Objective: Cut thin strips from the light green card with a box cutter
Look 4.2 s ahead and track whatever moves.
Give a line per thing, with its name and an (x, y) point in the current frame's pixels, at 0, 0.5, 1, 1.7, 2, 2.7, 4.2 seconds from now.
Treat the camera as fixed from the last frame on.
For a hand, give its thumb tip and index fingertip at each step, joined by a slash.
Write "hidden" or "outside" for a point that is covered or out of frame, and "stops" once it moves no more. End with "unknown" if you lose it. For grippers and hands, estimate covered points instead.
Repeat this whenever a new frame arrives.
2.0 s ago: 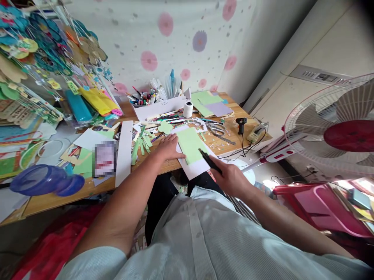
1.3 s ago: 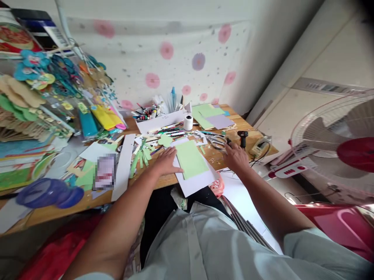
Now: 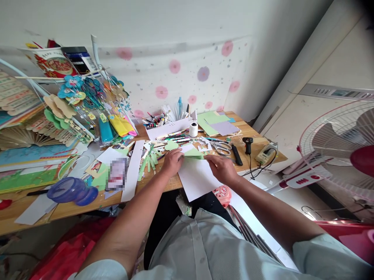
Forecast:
light green card: (193, 154) (199, 159) (199, 168) (200, 172) (200, 176) (200, 179) (199, 181)
thin light green strips: hidden (195, 144) (195, 152) (197, 156) (200, 158) (200, 159) (200, 165)
left hand: (183, 158)/(185, 156) (180, 152)/(182, 153) (179, 160)/(185, 156) (188, 164)/(189, 164) (189, 165)/(192, 163) (190, 166)/(194, 161) (195, 170)/(194, 176)
right hand: (210, 160)/(203, 158) (212, 145)/(210, 133) (211, 150)/(211, 147) (204, 160)/(208, 153) (204, 160)/(205, 157) (205, 159)/(205, 158) (203, 166)/(200, 158)

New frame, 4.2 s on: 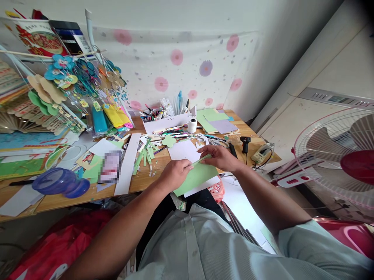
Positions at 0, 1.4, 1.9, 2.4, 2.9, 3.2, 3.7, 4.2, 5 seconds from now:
light green card: (196, 177) (198, 180) (205, 174) (200, 167) (194, 164) (194, 165) (191, 160) stops
thin light green strips: (198, 162) (199, 163) (198, 164) (191, 164) (186, 165) stops
left hand: (192, 167)/(191, 172) (196, 166)/(193, 173) (184, 176)/(183, 182) (183, 182)/(183, 189) (185, 178)/(185, 173) (187, 172)/(186, 161) (186, 170)/(185, 160) (183, 162)/(183, 151) (185, 168)/(183, 150)
right hand: (201, 163)/(198, 154) (202, 163)/(202, 162) (214, 154)/(215, 152) (196, 145)/(197, 146) (182, 149)/(181, 150) (180, 150)/(178, 149) (191, 173)/(186, 168) (191, 185)/(183, 177) (193, 190)/(185, 182)

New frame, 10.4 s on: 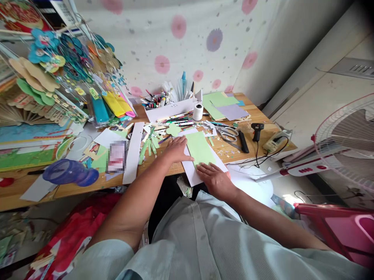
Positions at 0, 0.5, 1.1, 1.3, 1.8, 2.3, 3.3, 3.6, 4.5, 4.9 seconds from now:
black box cutter: (243, 142) (243, 142) (243, 142) (243, 142) (243, 142) (243, 142) (195, 139) (192, 141) (191, 144) (195, 155)
right hand: (205, 179)/(194, 171) (204, 178)/(196, 171) (205, 172)/(198, 166) (206, 172)/(197, 166) (205, 172)/(197, 166) (205, 171)/(197, 165) (197, 144)/(195, 136) (193, 146)/(191, 137) (193, 149)/(190, 140) (198, 160)/(194, 149)

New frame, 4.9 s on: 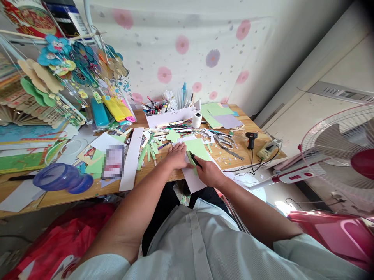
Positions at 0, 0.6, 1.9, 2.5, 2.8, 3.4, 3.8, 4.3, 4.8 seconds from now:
black box cutter: (196, 161) (203, 179) (243, 141) (252, 149) stops
light green card: (198, 152) (198, 152) (198, 152) (198, 153) (199, 152) (200, 147) (199, 147) (206, 151) (203, 159)
thin light green strips: (191, 157) (191, 157) (191, 157) (191, 157) (192, 158) (195, 164) (195, 163) (207, 137) (207, 142)
left hand: (194, 166)/(188, 145) (194, 167)/(188, 144) (192, 167)/(187, 145) (190, 159)/(186, 145) (182, 154)/(187, 146) (184, 151)/(191, 147) (186, 149)/(192, 147) (187, 146)/(191, 142) (185, 152)/(190, 147)
right hand: (197, 167)/(194, 156) (207, 186)/(200, 172) (229, 150)/(230, 143) (204, 174)/(195, 168) (207, 168)/(201, 165) (215, 158)/(209, 155) (217, 156)/(211, 152) (224, 144)/(223, 144) (218, 145)/(216, 142)

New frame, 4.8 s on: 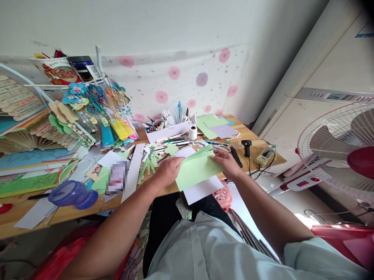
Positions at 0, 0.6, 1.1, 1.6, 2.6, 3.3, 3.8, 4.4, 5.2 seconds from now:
light green card: (198, 170) (199, 175) (197, 178) (197, 178) (196, 177) (194, 178) (194, 170) (190, 163) (191, 163)
thin light green strips: (199, 153) (197, 159) (195, 164) (193, 166) (192, 167) (191, 170) (186, 164) (183, 165) (184, 167)
left hand: (180, 164)/(186, 159) (178, 173)/(186, 164) (180, 173)/(186, 169) (180, 172)/(183, 171) (182, 169)/(183, 171) (180, 172)/(184, 174) (181, 177)/(184, 178) (187, 178)/(189, 179) (183, 168)/(186, 163)
right hand: (209, 156)/(208, 153) (208, 158)/(207, 156) (205, 161)/(204, 157) (204, 165)/(203, 156) (200, 164)/(198, 166) (204, 169)/(197, 167) (204, 170)/(199, 168) (193, 183)/(186, 178) (191, 187)/(185, 185)

